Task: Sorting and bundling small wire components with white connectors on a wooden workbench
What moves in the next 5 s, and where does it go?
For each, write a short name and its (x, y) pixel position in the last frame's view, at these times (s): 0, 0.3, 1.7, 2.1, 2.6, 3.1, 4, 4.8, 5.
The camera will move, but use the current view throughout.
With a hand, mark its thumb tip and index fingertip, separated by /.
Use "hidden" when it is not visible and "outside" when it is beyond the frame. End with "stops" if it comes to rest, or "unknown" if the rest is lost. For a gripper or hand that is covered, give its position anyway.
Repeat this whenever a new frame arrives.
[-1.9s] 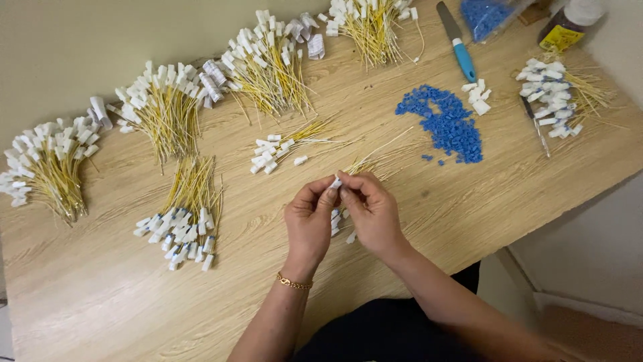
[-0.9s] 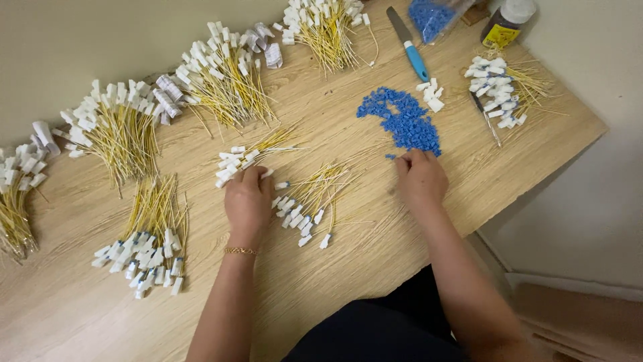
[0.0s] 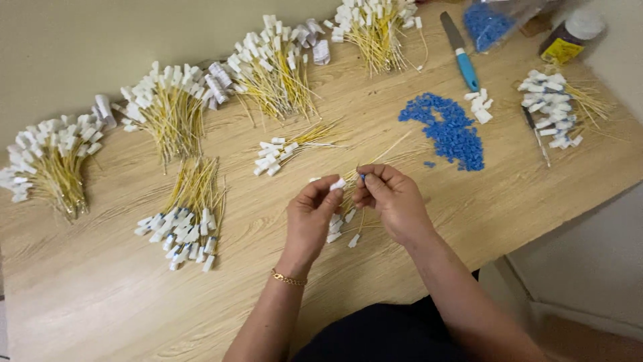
yellow wire with white connector: (368, 164) (358, 157) (357, 163) (356, 166) (348, 177) hidden hidden hidden hidden
yellow wire with white connector: hidden hidden hidden hidden hidden (288, 157) (286, 148) (360, 157) (357, 161)
small blue plastic clip: (363, 178) (345, 178) (348, 181) (345, 182) hidden hidden hidden hidden hidden
small blue plastic clip: hidden hidden hidden hidden hidden hidden (392, 164) (341, 176) (340, 177)
left hand: (343, 192)/(338, 178) (340, 191)/(337, 179) (349, 193)/(344, 178) (342, 192)/(340, 179) (327, 192)/(328, 180) (270, 183)/(268, 171) (271, 164)/(268, 154) (338, 191)/(334, 175) (338, 192)/(333, 176)
right hand: (367, 176)/(359, 170) (351, 177)/(344, 171) (354, 181)/(347, 178) (350, 188)/(343, 180) (418, 170)/(421, 161) (423, 164)/(432, 163) (392, 171)/(395, 163) (344, 177)/(345, 174) (344, 180)/(342, 174)

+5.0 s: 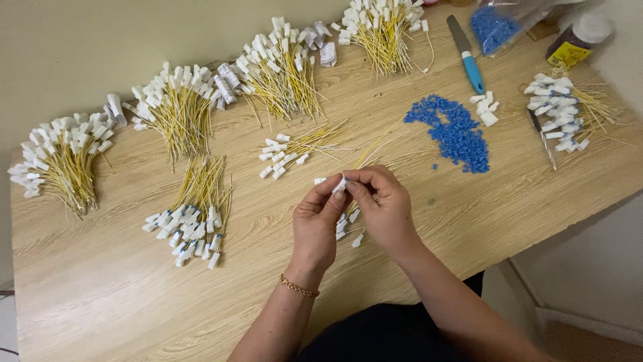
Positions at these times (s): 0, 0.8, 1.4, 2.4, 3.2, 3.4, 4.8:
yellow wire with white connector: (320, 147) (320, 147) (318, 148) (365, 152) (366, 153) (347, 178) hidden
bunch of wires with blue-clipped white connectors: (352, 209) (352, 209) (352, 209) (352, 209) (352, 209) (352, 209) (368, 221)
left hand: (342, 193)/(338, 177) (343, 186)/(338, 171) (306, 168)/(296, 158) (344, 187)/(343, 177) (340, 182)/(338, 174) (331, 180)/(330, 173) (326, 206)/(322, 187)
right hand: (348, 180)/(346, 175) (357, 190)/(351, 177) (429, 166)/(438, 167) (347, 180)/(347, 176) (347, 193)/(343, 172) (364, 200)/(365, 164) (369, 217)/(369, 216)

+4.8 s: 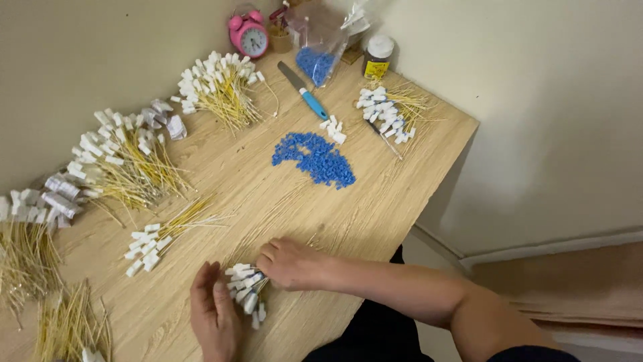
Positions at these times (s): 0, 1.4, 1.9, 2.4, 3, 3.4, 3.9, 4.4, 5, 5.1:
small bunch of yellow wires with white connectors: (167, 234) (167, 234) (160, 235) (216, 253) (217, 253) (207, 257) (188, 277) stops
yellow wire with white connector: hidden hidden hidden hidden hidden hidden (227, 220) (225, 233) (239, 234) (249, 244)
small blue plastic clip: hidden hidden hidden hidden hidden hidden (250, 235) (229, 252) (236, 257) (245, 261)
left hand: (218, 285)/(208, 265) (228, 274)/(223, 259) (175, 243)/(152, 224) (217, 260)/(206, 245) (215, 260)/(211, 253) (214, 262)/(207, 253) (216, 259)/(212, 247) (229, 263)/(225, 251) (232, 265)/(231, 254) (239, 271)/(237, 262)
right hand: (274, 269)/(274, 267) (408, 97)/(406, 80) (333, 201)/(323, 183) (328, 202)/(323, 185) (311, 202)/(309, 196) (303, 196)/(308, 193) (247, 245)/(246, 233) (224, 258)/(220, 253) (239, 271)/(224, 261) (253, 259)/(242, 252)

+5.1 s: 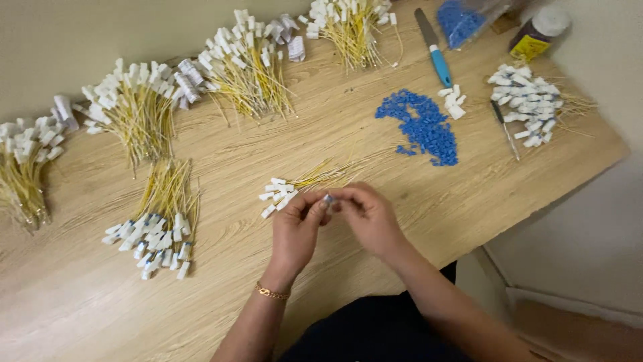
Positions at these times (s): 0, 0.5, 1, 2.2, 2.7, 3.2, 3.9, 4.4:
yellow wire with white connector: (347, 183) (335, 240) stops
yellow wire with white connector: hidden hidden (302, 182) (324, 154) (326, 159) (329, 222) stops
small blue plastic clip: (329, 198) (323, 240) stops
left hand: (328, 203)/(328, 195) (303, 215)/(301, 209) (287, 191)/(283, 181) (311, 185)/(306, 173) (313, 185)/(308, 175) (322, 232)/(317, 219) (281, 196)/(275, 181) (268, 204)/(272, 192)
right hand: (344, 198)/(337, 188) (395, 153)/(399, 149) (390, 148)/(391, 147) (315, 177)/(311, 171) (319, 187)/(312, 176) (399, 155)/(405, 148) (377, 166)/(376, 159) (345, 180)/(344, 169)

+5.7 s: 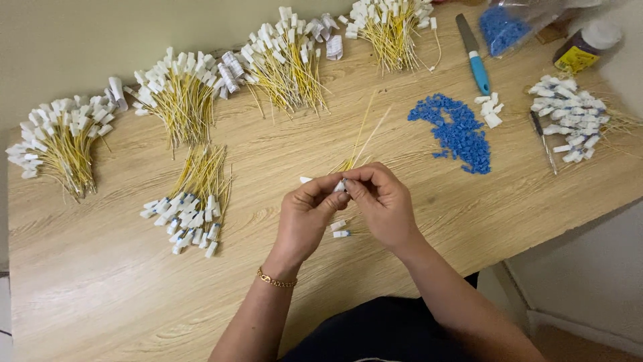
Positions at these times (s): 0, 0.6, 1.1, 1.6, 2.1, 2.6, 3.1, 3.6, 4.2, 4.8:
yellow wire with white connector: (358, 156) (362, 164) (366, 196) (356, 193) stops
yellow wire with white connector: hidden hidden hidden (324, 178) (317, 174) (333, 170) (322, 180) (312, 188) (324, 161) (354, 177)
small blue plastic clip: (344, 181) (345, 185) (353, 212) (350, 210) (350, 210) (350, 210) (350, 210) (350, 210) (350, 210) hidden
small blue plastic clip: hidden hidden hidden hidden hidden (379, 185) (364, 194) (366, 189) (368, 183) (353, 180)
left hand: (347, 195)/(342, 173) (350, 197)/(346, 181) (357, 221)/(355, 207) (306, 185)/(306, 171) (301, 171)/(302, 165) (309, 178)/(313, 171) (300, 179)/(303, 173) (291, 182)/(289, 174) (299, 182)/(299, 177) (333, 190)/(331, 178)
right hand: (350, 181)/(347, 176) (358, 192)/(346, 182) (430, 164)/(432, 154) (430, 158)/(437, 154) (421, 157)/(423, 155) (380, 183)/(378, 179) (384, 183)/(385, 174) (363, 194)/(364, 189) (368, 187)/(372, 179) (358, 187)/(355, 179)

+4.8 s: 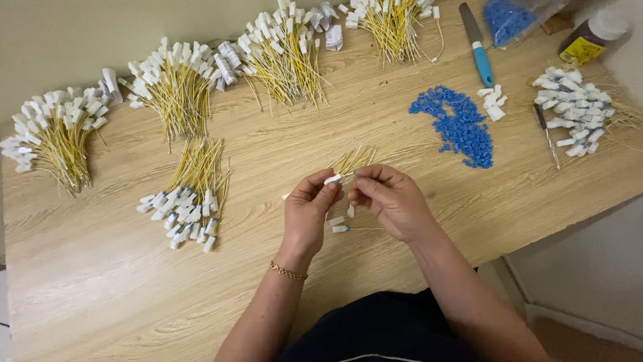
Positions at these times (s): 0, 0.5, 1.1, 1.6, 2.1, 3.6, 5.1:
small bunch of yellow wires with white connectors: (343, 170) (343, 170) (343, 170) (343, 170) (343, 170) (315, 184) (326, 182)
yellow wire with white connector: (356, 171) (370, 159) (368, 161) (364, 160) (367, 177) hidden hidden
small blue plastic clip: (355, 174) (354, 176) (352, 176) (350, 179) (360, 188) hidden hidden
left hand: (334, 184)/(332, 172) (343, 189)/(346, 179) (350, 194)/(343, 178) (347, 189)/(345, 181) (354, 195)/(351, 188) (323, 218)/(319, 204) (301, 177)/(300, 169)
right hand: (360, 181)/(357, 173) (357, 177)/(355, 171) (353, 176)/(356, 169) (356, 182)/(353, 173) (373, 190)/(369, 180) (343, 204)/(341, 204) (351, 183)/(348, 177)

